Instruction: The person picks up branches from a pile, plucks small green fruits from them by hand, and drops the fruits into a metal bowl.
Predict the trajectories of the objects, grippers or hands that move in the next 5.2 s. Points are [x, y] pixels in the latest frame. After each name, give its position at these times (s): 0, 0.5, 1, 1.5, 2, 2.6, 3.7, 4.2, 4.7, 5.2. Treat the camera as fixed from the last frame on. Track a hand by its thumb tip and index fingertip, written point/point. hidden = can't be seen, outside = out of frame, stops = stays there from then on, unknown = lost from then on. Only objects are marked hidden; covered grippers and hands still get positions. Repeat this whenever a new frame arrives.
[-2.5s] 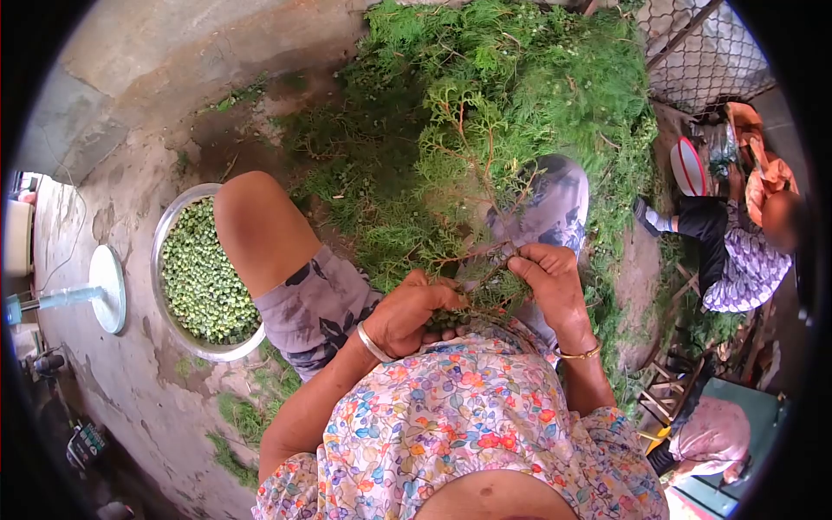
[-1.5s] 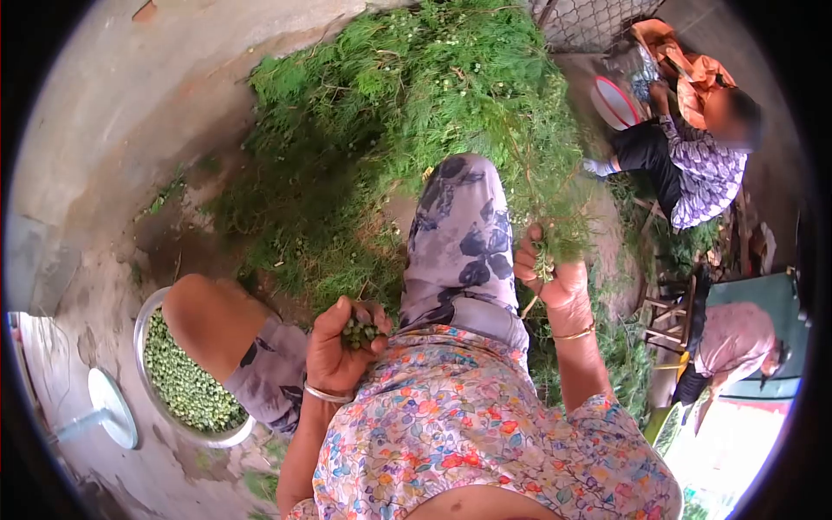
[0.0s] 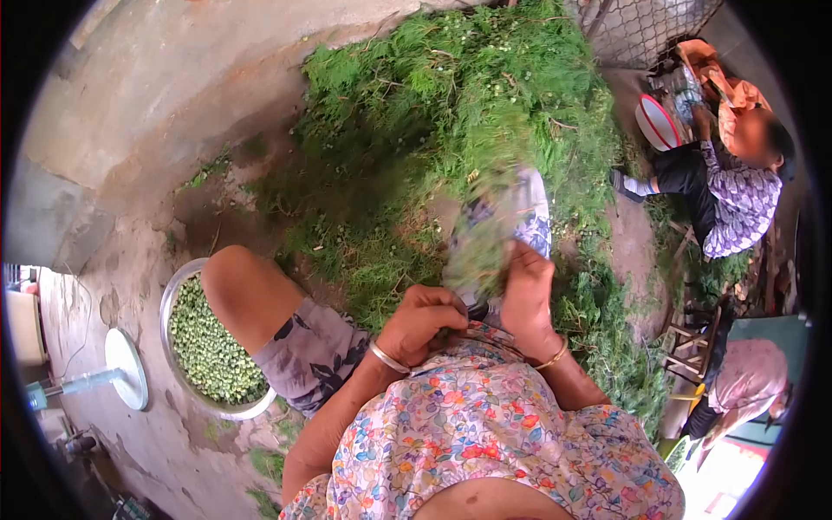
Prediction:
cypress branch with reddish twigs: [486, 237] [660, 272] hidden hidden hidden hidden hidden hidden hidden hidden
handful of small green fruits: hidden [410, 286] [426, 296] [414, 304] [421, 309] [423, 307] [407, 294] [414, 293] [411, 285] [421, 303]
left hand: [461, 319]/[466, 306] [386, 258]/[424, 256] [400, 268]/[444, 264] [402, 271]/[424, 267] [420, 280]/[428, 288] [421, 277]/[433, 283] [390, 267]/[408, 266] [391, 271]/[417, 262] [382, 268]/[415, 257] [414, 278]/[428, 280]
right hand: [505, 246]/[498, 259] [646, 292]/[640, 297] [513, 280]/[513, 265] [416, 300]/[415, 296] [433, 277]/[430, 280] [437, 283]/[436, 277] [417, 299]/[418, 291] [431, 284]/[432, 273] [429, 298]/[433, 291] [442, 285]/[443, 279]

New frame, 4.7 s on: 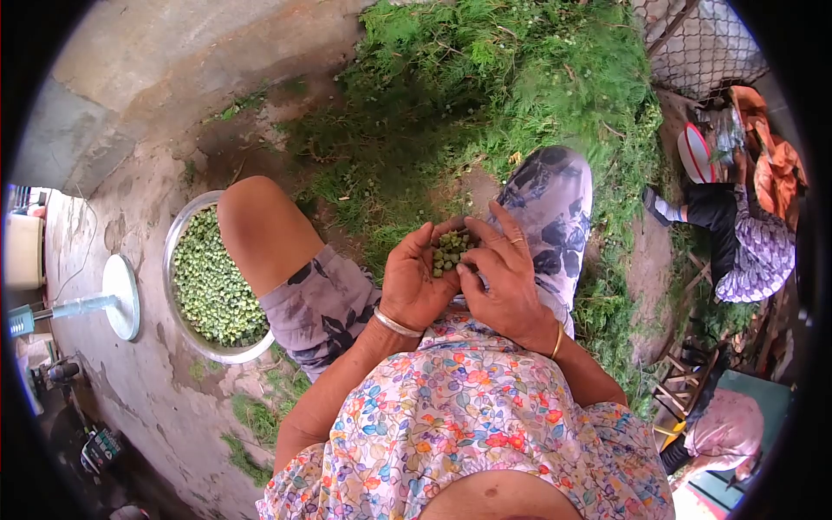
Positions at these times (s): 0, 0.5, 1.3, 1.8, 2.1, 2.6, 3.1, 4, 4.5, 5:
handful of small green fruits: [450, 250] [459, 270] [256, 244] hidden hidden hidden hidden hidden hidden hidden
left hand: [423, 226]/[460, 221] [457, 242]/[470, 248] [222, 233]/[249, 213] [155, 267]/[142, 265] [254, 132]/[246, 127] [358, 202]/[348, 205] [433, 289]/[421, 276] [407, 267]/[400, 261] [412, 280]/[410, 282] [410, 273]/[406, 275]
right hand: [468, 266]/[475, 260] [484, 255]/[486, 249] [540, 236]/[539, 226] [539, 226]/[541, 218] [517, 161]/[518, 157] [455, 79]/[459, 73] [461, 99]/[461, 89] [467, 102]/[474, 82] [471, 103]/[475, 85] [460, 105]/[465, 86]

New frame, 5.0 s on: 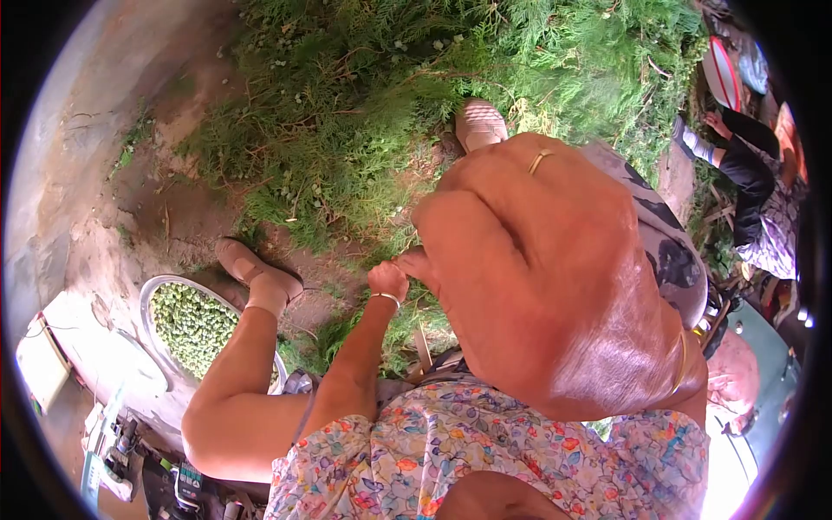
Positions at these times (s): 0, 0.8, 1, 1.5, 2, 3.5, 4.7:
left hand: [399, 269]/[395, 270] [419, 251]/[417, 249] [417, 264]/[416, 263] [412, 256]/[410, 245] [413, 261]/[412, 262] [452, 179]/[445, 172] [223, 176]/[222, 177]
right hand: [428, 261]/[436, 223] [485, 222]/[499, 164] [499, 217]/[513, 176] [507, 217]/[530, 166] [531, 218]/[555, 174] [596, 191]/[622, 154] [408, 228]/[439, 211]

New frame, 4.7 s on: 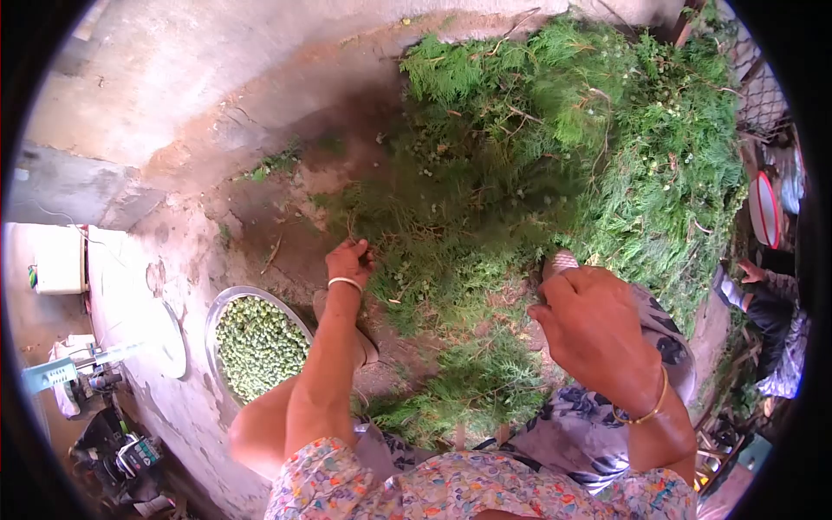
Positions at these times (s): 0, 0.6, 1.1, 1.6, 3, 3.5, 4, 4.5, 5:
bushy green cypress branch: [361, 214] [375, 157] [441, 230] [468, 252] [471, 294] [472, 283] [487, 292] [473, 309] [470, 310]
left hand: [361, 242]/[360, 242] [409, 336]/[410, 327] [450, 366]/[460, 345] [399, 288]/[387, 268] [394, 294]/[389, 272] [364, 287]/[362, 268] [337, 262]/[360, 261] [385, 286]/[387, 282] [372, 305]/[387, 265]
right hand: [543, 312]/[559, 306] [490, 192]/[492, 200] [504, 207]/[489, 201] [471, 277]/[475, 266] [454, 323]/[470, 319] [461, 318]/[473, 310] [481, 329]/[489, 313] [470, 347]/[471, 329] [469, 328]/[464, 313]

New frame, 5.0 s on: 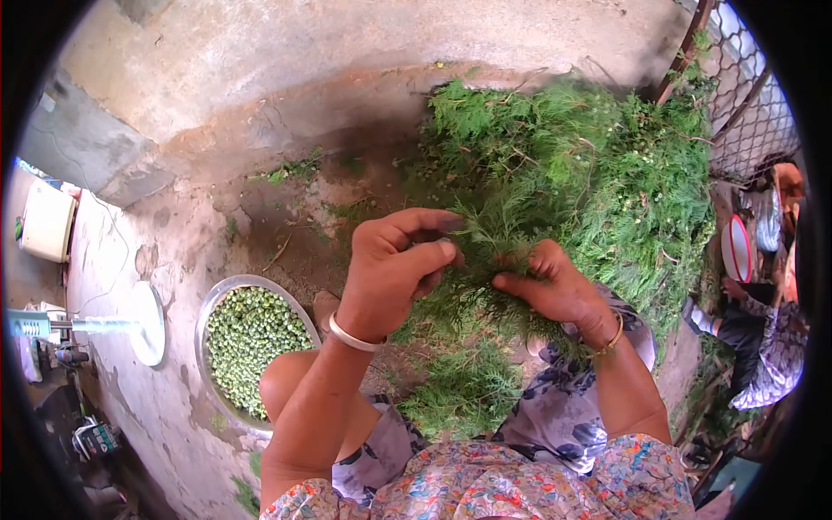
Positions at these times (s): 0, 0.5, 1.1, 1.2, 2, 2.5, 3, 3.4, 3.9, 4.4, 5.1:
bushy green cypress branch: [502, 260] [493, 273] [494, 287] [495, 289] [498, 269] [499, 272] [500, 269] [514, 235] [534, 237] [503, 240] [469, 242]
handful of small green fruits: hidden hidden hidden hidden [443, 258] [422, 256] [399, 254] [340, 237] hidden hidden hidden
left hand: [445, 241]/[452, 221] [466, 267]/[462, 241] [458, 288]/[459, 273] [459, 291]/[461, 277] [470, 265]/[458, 252] [473, 256]/[467, 261] [396, 215]/[408, 215] [327, 197]/[348, 201] [197, 312]/[183, 302] [440, 318]/[423, 269] [435, 292]/[456, 292]
right hand: [495, 282]/[490, 273] [490, 297]/[485, 287] [504, 304]/[492, 291] [510, 302]/[494, 290] [508, 280]/[505, 268] [504, 289]/[502, 274] [504, 294]/[499, 281] [515, 238]/[524, 234] [574, 211]/[537, 208] [582, 258]/[510, 237] [609, 200]/[584, 208]

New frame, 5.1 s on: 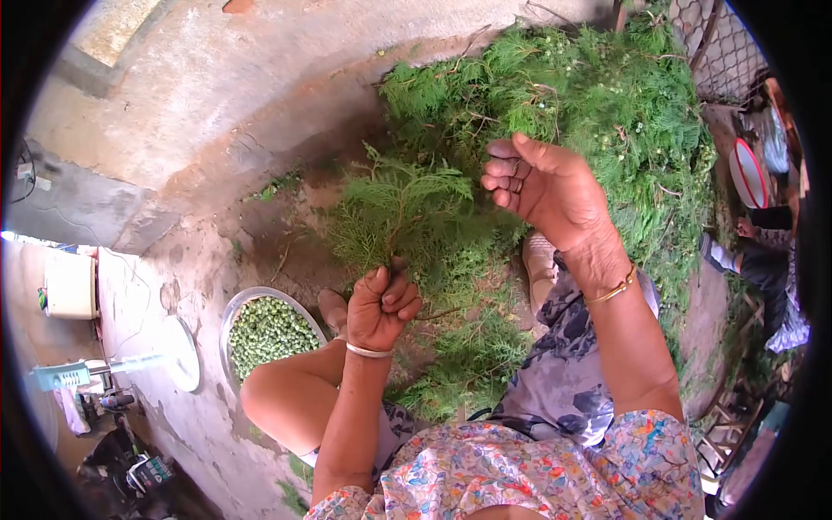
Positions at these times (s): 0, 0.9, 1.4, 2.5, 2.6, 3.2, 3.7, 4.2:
bushy green cypress branch: [400, 214] [465, 337] [513, 364] hidden hidden hidden hidden hidden
cypress branch with long bare stem: hidden hidden hidden [403, 208] [402, 193] [395, 179] stops
left hand: [377, 268]/[397, 265] [457, 335]/[448, 308] [505, 365]/[502, 353] [333, 225]/[332, 231] [322, 221]/[323, 229] [326, 174]/[307, 160] [394, 213]/[387, 205] [364, 195]/[369, 193]
right hand: [520, 133]/[497, 150] [497, 173]/[487, 186] [478, 186]/[478, 198] [446, 195]/[445, 206] [439, 191]/[446, 189] [416, 184]/[429, 202] [418, 160]/[427, 182] [422, 178]/[427, 188]

